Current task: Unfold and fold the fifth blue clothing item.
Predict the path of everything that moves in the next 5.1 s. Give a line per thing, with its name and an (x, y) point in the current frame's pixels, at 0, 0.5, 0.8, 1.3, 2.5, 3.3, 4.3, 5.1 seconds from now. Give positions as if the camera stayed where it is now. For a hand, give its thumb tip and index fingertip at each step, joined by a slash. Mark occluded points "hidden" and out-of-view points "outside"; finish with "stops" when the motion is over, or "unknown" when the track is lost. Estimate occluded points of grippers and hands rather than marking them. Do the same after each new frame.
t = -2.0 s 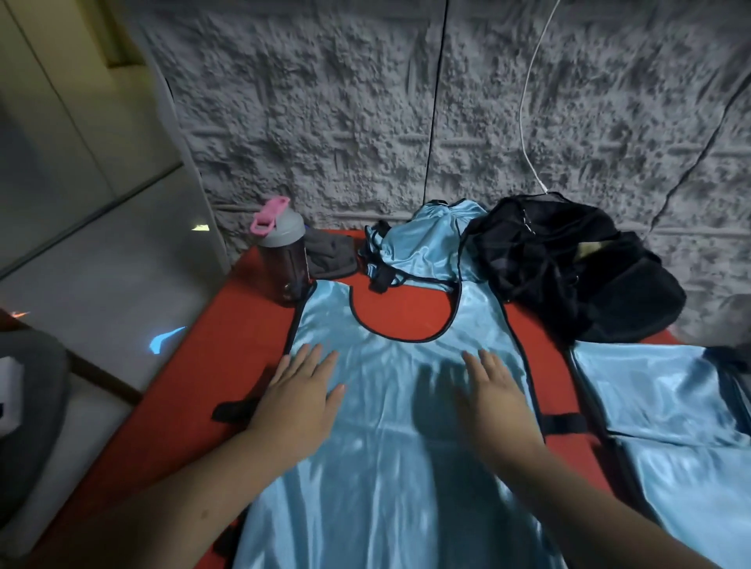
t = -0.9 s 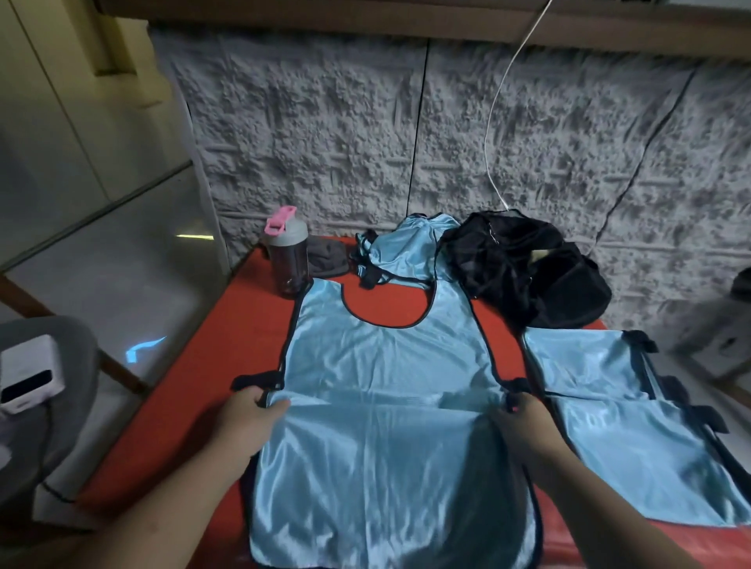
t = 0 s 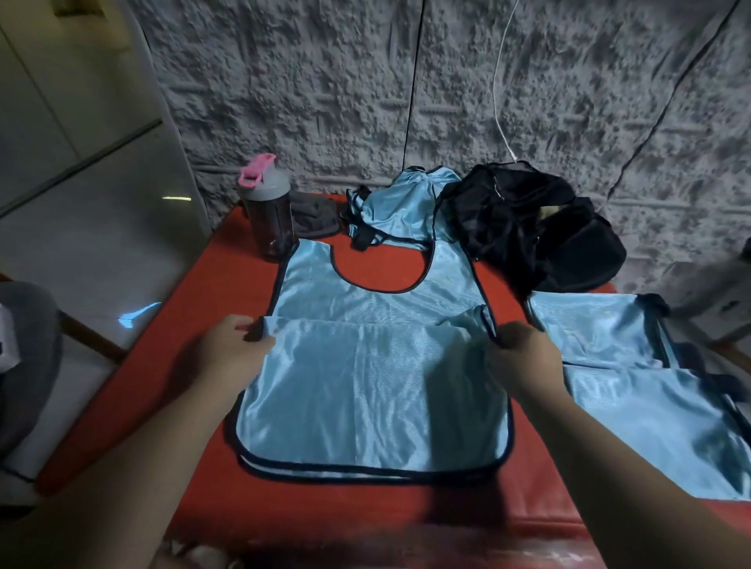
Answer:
light blue satin vest with black trim: (378, 370) (377, 367) (378, 370) (378, 370) (384, 366) (389, 347) (383, 346) (393, 353)
left hand: (273, 338)/(259, 326) (249, 413)/(236, 424) (239, 409)/(232, 437) (258, 436)/(237, 452) (224, 421)/(247, 388) (253, 368)/(241, 377) (216, 321)/(222, 324) (155, 307)/(145, 309)
right hand: (487, 337)/(497, 343) (488, 420)/(514, 447) (494, 417)/(512, 439) (475, 424)/(502, 436) (543, 465)/(519, 417) (527, 363)/(525, 372) (555, 336)/(544, 329) (641, 346)/(645, 346)

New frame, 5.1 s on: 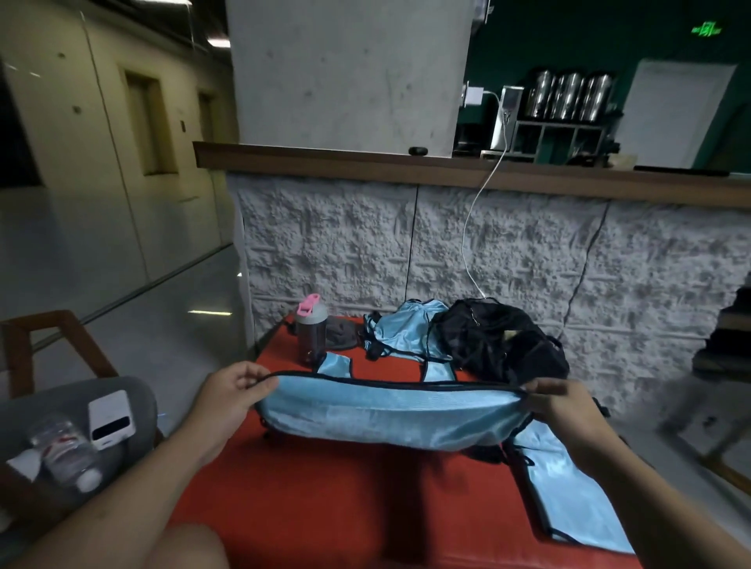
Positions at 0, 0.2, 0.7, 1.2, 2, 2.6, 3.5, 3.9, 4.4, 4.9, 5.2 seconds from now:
light blue satin vest with black trim: (393, 411) (396, 421) (387, 463) (385, 448) (379, 462) (381, 453) stops
left hand: (277, 382)/(272, 383) (273, 382)/(269, 382) (279, 401)/(272, 399) (298, 389)/(302, 385) (308, 403)/(315, 395) (366, 415)/(358, 392) (342, 406)/(333, 386) (346, 405)/(332, 387) (361, 449)/(344, 422) (321, 451)/(311, 424) (324, 452)/(313, 425)
right hand: (524, 411)/(522, 410) (536, 407)/(542, 411) (511, 421)/(505, 410) (477, 403)/(467, 399) (463, 411)/(454, 407) (401, 421)/(408, 396) (437, 414)/(449, 399) (437, 407)/(445, 392) (389, 466)/(401, 440) (446, 483)/(454, 453) (458, 480)/(468, 449)

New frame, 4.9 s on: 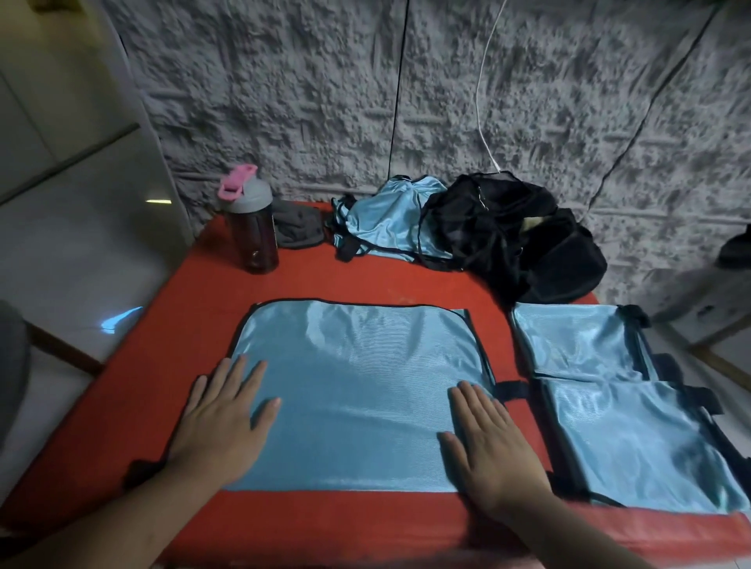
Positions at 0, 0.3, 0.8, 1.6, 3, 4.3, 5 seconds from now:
light blue satin vest with black trim: (358, 394) (358, 394) (358, 394) (358, 394) (344, 404) (362, 399) (362, 399)
left hand: (270, 398)/(257, 357) (274, 398)/(259, 358) (326, 442)/(315, 393) (342, 458)/(332, 400) (461, 472)/(477, 445) (362, 392)/(323, 347) (316, 356)/(288, 321)
right hand: (446, 430)/(456, 386) (465, 430)/(476, 383) (387, 476)/(404, 437) (488, 483)/(490, 472) (512, 455)/(521, 465) (441, 383)/(460, 350) (435, 362)/(460, 337)

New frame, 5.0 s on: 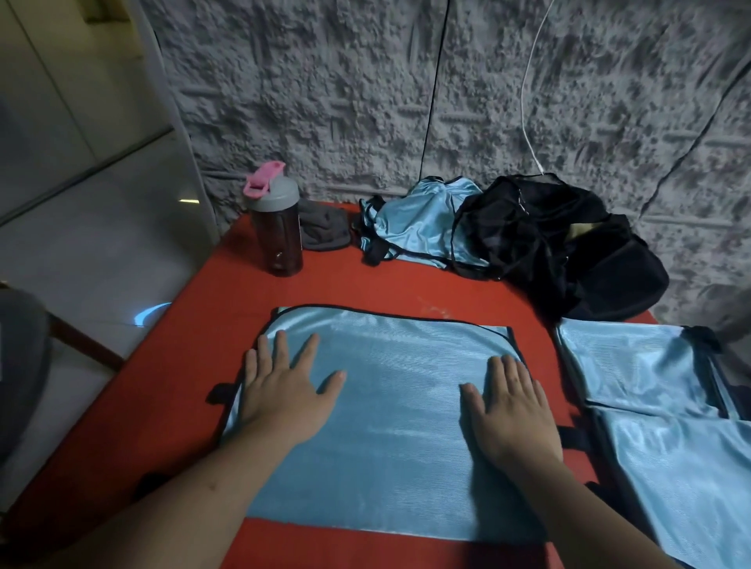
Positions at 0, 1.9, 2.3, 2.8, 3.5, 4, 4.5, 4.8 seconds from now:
light blue satin vest with black trim: (390, 422) (328, 406) (321, 413) (421, 409) (444, 412) (456, 424) stops
left hand: (339, 368)/(310, 328) (224, 437)/(227, 419) (284, 418)/(262, 405) (459, 436)/(446, 420) (578, 477)/(537, 482) (459, 441)/(440, 373) (437, 455)/(437, 416) (465, 464)/(454, 396)
right hand: (471, 382)/(498, 354) (273, 323)/(277, 294) (271, 304)/(282, 309) (451, 309)/(438, 307) (512, 347)/(510, 349) (462, 365)/(480, 337) (461, 448)/(470, 400) (477, 465)/(497, 410)

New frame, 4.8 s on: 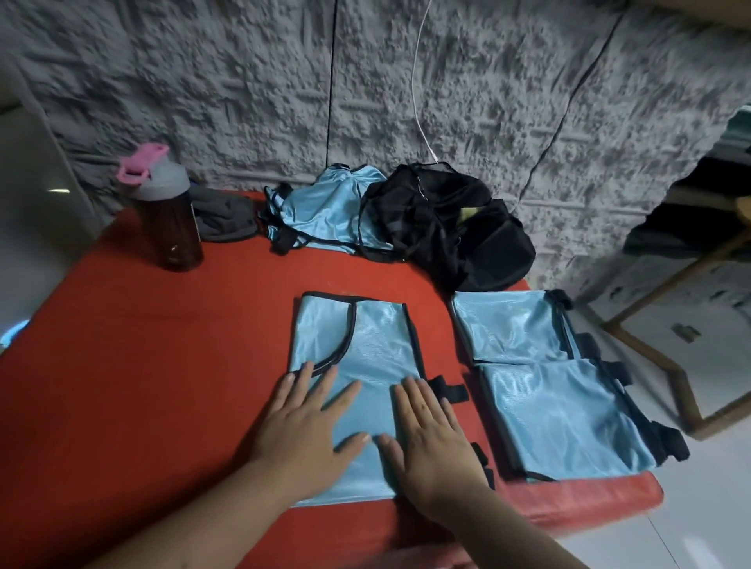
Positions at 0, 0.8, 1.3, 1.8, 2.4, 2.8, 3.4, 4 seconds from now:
left hand: (370, 431)/(360, 372) (314, 319)/(296, 293) (345, 372)/(336, 332) (349, 392)/(337, 334) (369, 336)/(368, 300) (361, 327)/(348, 294) (333, 376)/(332, 337) (324, 445)/(331, 397)
right hand: (382, 430)/(399, 379) (362, 383)/(383, 346) (369, 379)/(383, 339) (361, 383)/(387, 348) (377, 333)/(393, 306) (385, 328)/(394, 296) (397, 396)/(411, 356) (401, 394)/(411, 354)

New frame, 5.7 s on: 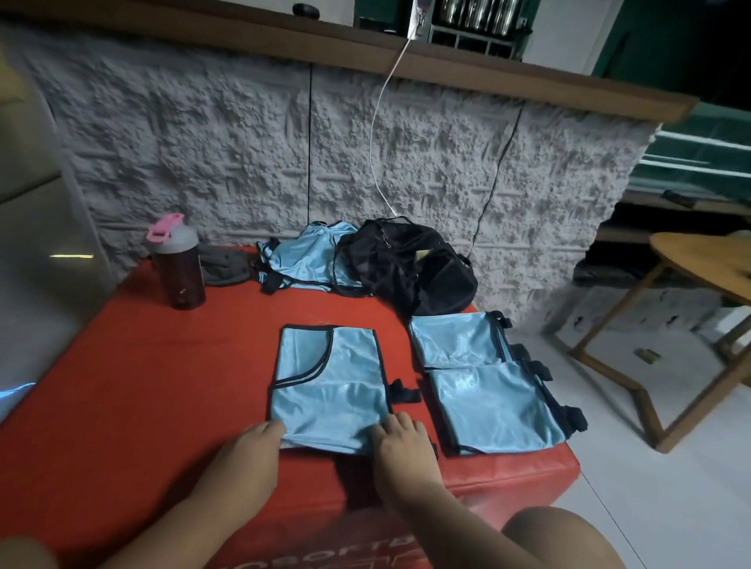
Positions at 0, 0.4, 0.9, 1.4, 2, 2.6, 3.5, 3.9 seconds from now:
light blue satin vest with black trim: (331, 389) (321, 411) (321, 422) (329, 407) (322, 394) (334, 390) (334, 390) (337, 399)
left hand: (269, 439)/(277, 441) (271, 452)/(262, 462) (272, 408)/(272, 418) (291, 371)/(291, 359) (273, 376)/(291, 367) (321, 392)/(314, 362) (305, 374)/(307, 342) (297, 395)/(287, 392)
right hand: (381, 471)/(374, 457) (397, 456)/(389, 457) (376, 419)/(396, 421) (375, 374)/(367, 361) (361, 355)/(366, 331) (344, 398)/(367, 363) (338, 403)/(355, 412) (373, 403)/(391, 416)

